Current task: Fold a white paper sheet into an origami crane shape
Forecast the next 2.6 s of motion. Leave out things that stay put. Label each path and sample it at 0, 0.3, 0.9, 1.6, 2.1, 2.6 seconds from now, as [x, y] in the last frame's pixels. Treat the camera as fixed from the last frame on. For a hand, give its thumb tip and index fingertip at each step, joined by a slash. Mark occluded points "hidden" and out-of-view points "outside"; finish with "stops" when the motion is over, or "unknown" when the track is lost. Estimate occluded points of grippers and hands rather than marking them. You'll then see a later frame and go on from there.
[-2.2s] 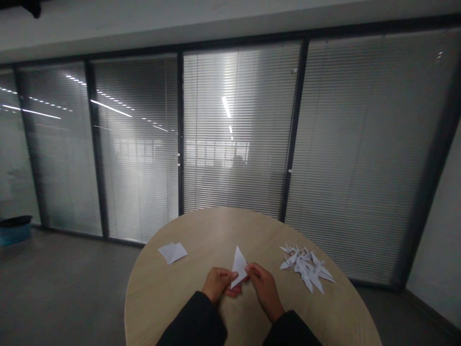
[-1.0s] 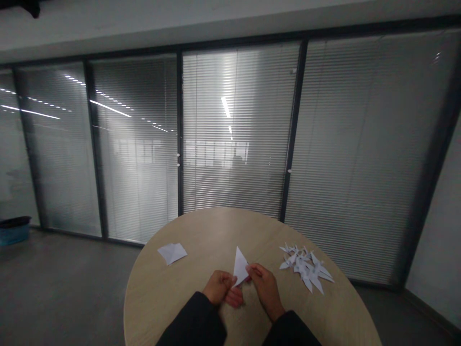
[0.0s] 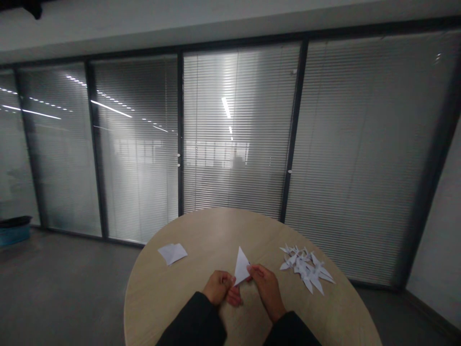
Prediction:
white paper folded into a triangle: [241, 267] [241, 268] [241, 267] [238, 269] [242, 276] [246, 283]
left hand: [240, 275]/[236, 285] [239, 274]/[236, 282] [241, 278]/[234, 283] [237, 269]/[233, 276] [241, 275]/[234, 282] [247, 281]/[241, 288]
right hand: [248, 265]/[247, 275] [248, 265]/[248, 276] [248, 265]/[248, 277] [244, 268]/[245, 278] [240, 273]/[240, 277] [241, 277]/[244, 282]

